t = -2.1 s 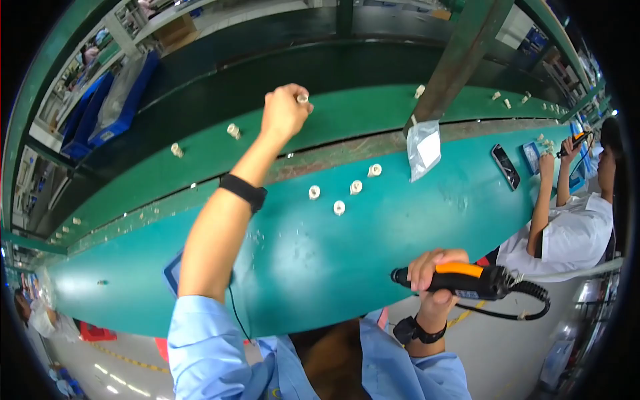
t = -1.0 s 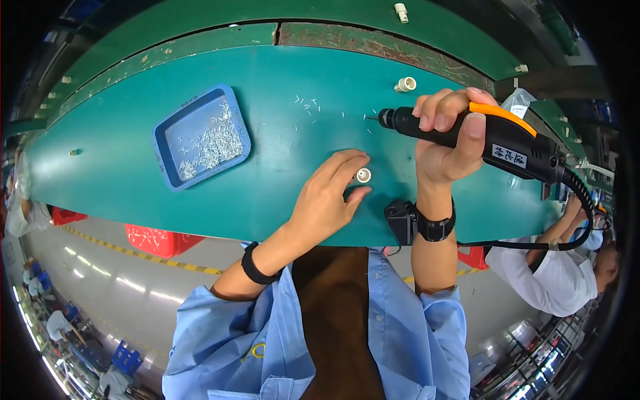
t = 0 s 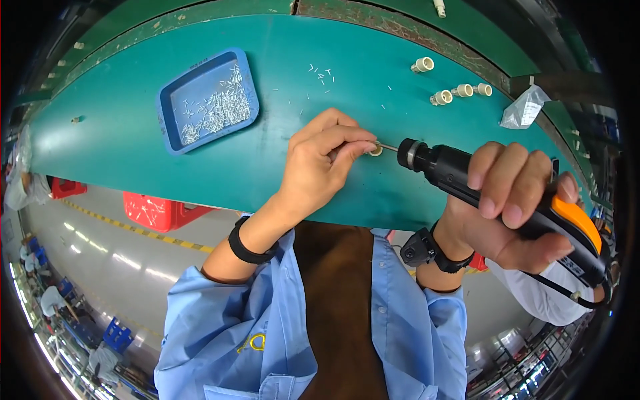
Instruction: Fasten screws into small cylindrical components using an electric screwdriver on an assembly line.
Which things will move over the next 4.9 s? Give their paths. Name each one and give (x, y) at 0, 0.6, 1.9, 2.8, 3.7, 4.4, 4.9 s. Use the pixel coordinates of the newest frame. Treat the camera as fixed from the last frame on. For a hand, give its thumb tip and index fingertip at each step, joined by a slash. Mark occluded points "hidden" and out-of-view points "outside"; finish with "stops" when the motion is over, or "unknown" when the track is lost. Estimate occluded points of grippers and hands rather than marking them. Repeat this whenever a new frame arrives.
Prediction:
black and orange electric screwdriver: (510, 200) (502, 213) (496, 188) (475, 161) (499, 237) (495, 233) (496, 189)
left hand: (368, 146)/(371, 138) (372, 157)/(366, 146) (373, 154)/(364, 158) (376, 157)/(364, 158) (373, 172)/(358, 165) (378, 175)/(373, 158) (376, 158)/(372, 139)
right hand: (559, 278)/(572, 189) (553, 305)/(572, 213) (537, 233)/(520, 122) (478, 149)/(454, 91) (534, 319)/(554, 226) (528, 317)/(545, 220) (529, 246)/(512, 138)

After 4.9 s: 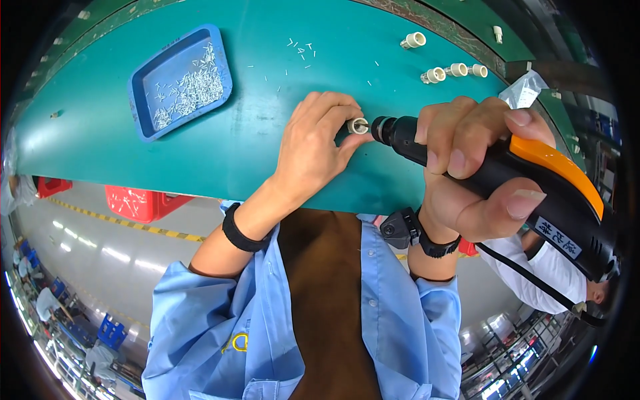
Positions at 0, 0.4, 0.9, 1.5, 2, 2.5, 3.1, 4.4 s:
black and orange electric screwdriver: (505, 175) (496, 164) (503, 145) (561, 225) (555, 219) (545, 239) (510, 122) (537, 226)
small cream cylindrical component: (358, 126) (359, 126) (356, 123) outside outside stops
small cream cylindrical component: hidden hidden hidden outside outside outside (352, 119) (361, 105)
left hand: (362, 139)/(357, 117) (361, 139)/(359, 119) (359, 136)/(357, 117) outside outside outside (345, 130)/(352, 114) (353, 143)/(360, 132)
right hand: (539, 244)/(525, 117) (526, 190)/(493, 85) (437, 130)/(443, 77) (567, 235)/(567, 186) (553, 231)/(556, 192) (545, 250)/(552, 202) (508, 102)/(501, 58) (562, 311)/(599, 226)

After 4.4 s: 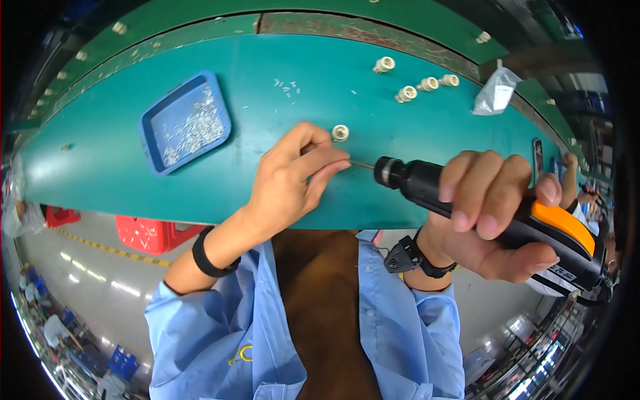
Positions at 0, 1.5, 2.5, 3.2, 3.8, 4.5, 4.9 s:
black and orange electric screwdriver: (495, 207) (460, 146) (431, 106) (458, 84) (486, 147) (478, 181) (475, 168)
left hand: (337, 167)/(341, 156) (350, 146)/(344, 129) (350, 141)/(344, 129) (351, 145)/(345, 128) (348, 142)/(347, 121) (346, 154)/(350, 145) (348, 144)/(345, 123)
right hand: (546, 282)/(557, 188) (497, 158)/(452, 71) (360, 99)/(366, 69) (468, 64)/(447, 41) (568, 210)/(543, 112) (557, 267)/(546, 161) (549, 242)/(532, 130)

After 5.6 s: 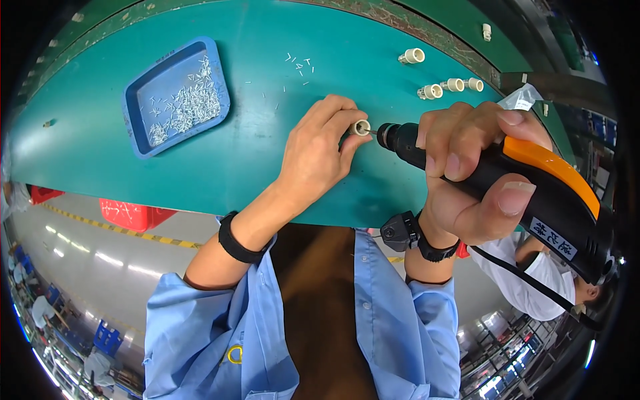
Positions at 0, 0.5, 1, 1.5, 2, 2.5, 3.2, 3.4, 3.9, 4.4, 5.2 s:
black and orange electric screwdriver: (502, 178) (495, 150) (571, 275) (568, 249) (543, 244) (538, 232) (546, 227) (547, 224) (539, 234) (528, 215) (524, 261)
small cream cylindrical component: (361, 128) (359, 128) (376, 142) outside outside stops
small cream cylindrical component: hidden hidden outside outside outside outside outside (361, 149) (369, 140) (369, 134) (369, 134)
left hand: (363, 137)/(360, 121) (362, 135)/(359, 120) (369, 149)/(370, 133) outside (434, 26)/(420, 4) outside outside (350, 150)/(365, 130) (362, 150)/(373, 133) (371, 161)/(378, 119) unknown
right hand: (530, 212)/(508, 103) (476, 143)/(462, 82) (554, 299)/(577, 233) (533, 246)/(530, 201) (528, 248)/(525, 200) (527, 233)/(524, 186) (531, 229)/(531, 176) (540, 220)/(538, 163) (553, 217)/(552, 164) (555, 209)/(551, 154) (391, 292)/(454, 262)

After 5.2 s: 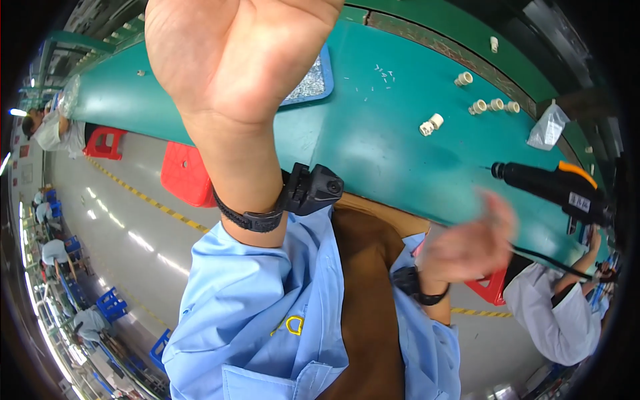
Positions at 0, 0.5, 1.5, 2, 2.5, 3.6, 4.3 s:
black and orange electric screwdriver: (555, 187) (555, 187) (557, 178) (562, 187) (555, 196) (470, 47) (511, 79)
small cream cylindrical component: (431, 124) (431, 124) (438, 123) (435, 126) (431, 134) (420, 132) (418, 126)
tiny silver screw: hidden hidden hidden hidden hidden (398, 69) (418, 81)
right hand: (451, 231)/(502, 203) (301, 203)/(311, 170) (555, 221)/(554, 154) (555, 230)/(555, 171) (552, 230)/(550, 170) (480, 51)/(481, 32) (548, 127)/(547, 85)

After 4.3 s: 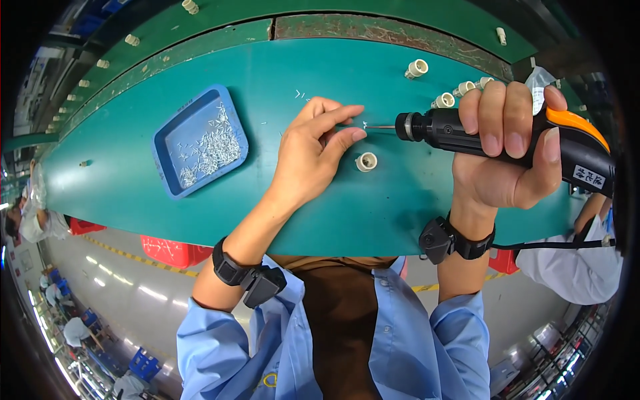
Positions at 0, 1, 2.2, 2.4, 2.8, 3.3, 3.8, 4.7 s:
black and orange electric screwdriver: (512, 137) (511, 128) (523, 136) (513, 132) (495, 138) (539, 168) (495, 177) (374, 190)
tiny silver screw: (340, 126) (352, 130) (375, 132) (375, 133) (372, 137) (399, 123) (377, 162) (330, 175)
left hand: (358, 137)/(359, 114) (350, 135)/(344, 129) (357, 143)/(353, 136) (358, 144)/(353, 137) (357, 145)/(350, 140) (357, 172)/(344, 174) (365, 170)/(352, 178) (371, 172)/(359, 176)
right hand: (555, 155)/(556, 88) (561, 176)/(552, 95) (554, 183)/(546, 95) (552, 179)/(541, 91) (545, 188)/(532, 103) (582, 191)/(589, 120) (586, 232)/(586, 141) (544, 233)/(461, 90)

